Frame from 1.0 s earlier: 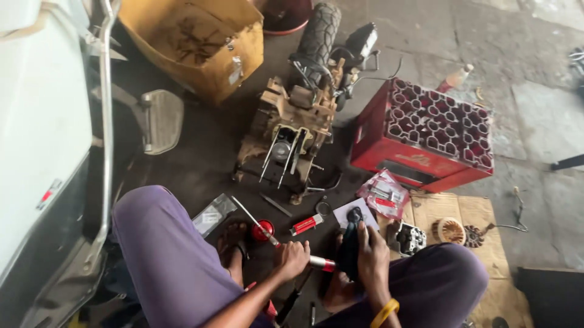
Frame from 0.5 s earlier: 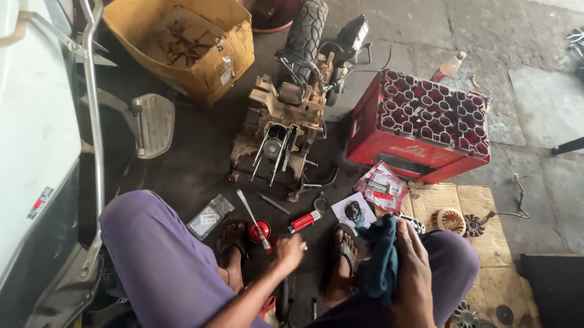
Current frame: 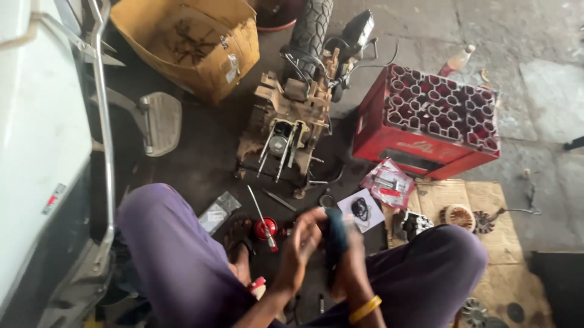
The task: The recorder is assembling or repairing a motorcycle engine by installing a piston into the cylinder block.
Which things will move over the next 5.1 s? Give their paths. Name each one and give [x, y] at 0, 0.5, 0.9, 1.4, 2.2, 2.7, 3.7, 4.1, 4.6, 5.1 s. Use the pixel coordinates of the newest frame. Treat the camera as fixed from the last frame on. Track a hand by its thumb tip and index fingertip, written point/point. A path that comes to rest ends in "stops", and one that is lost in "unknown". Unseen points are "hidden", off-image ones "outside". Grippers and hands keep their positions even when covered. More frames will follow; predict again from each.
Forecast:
dark blue cloth rag: [336, 233] [310, 222] [316, 193] [305, 177] [302, 159] [298, 150] [289, 130] [286, 126] [293, 129] [296, 137]
left hand: [329, 237]/[335, 223] [306, 213]/[298, 194] [300, 194]/[314, 177] [254, 128]/[258, 128] [286, 133]/[296, 121] [295, 137]/[291, 129] [270, 109]/[269, 103] [264, 114]/[267, 105] [280, 124]/[280, 125] [278, 121]/[275, 121]
right hand: [345, 229]/[348, 218] [323, 208]/[318, 201] [323, 210]/[320, 192] [305, 167]/[312, 158] [304, 143]/[304, 139] [296, 147]/[299, 141] [301, 146]/[306, 136] [295, 148]/[297, 135] [295, 148]/[299, 133] [300, 137]/[304, 135]

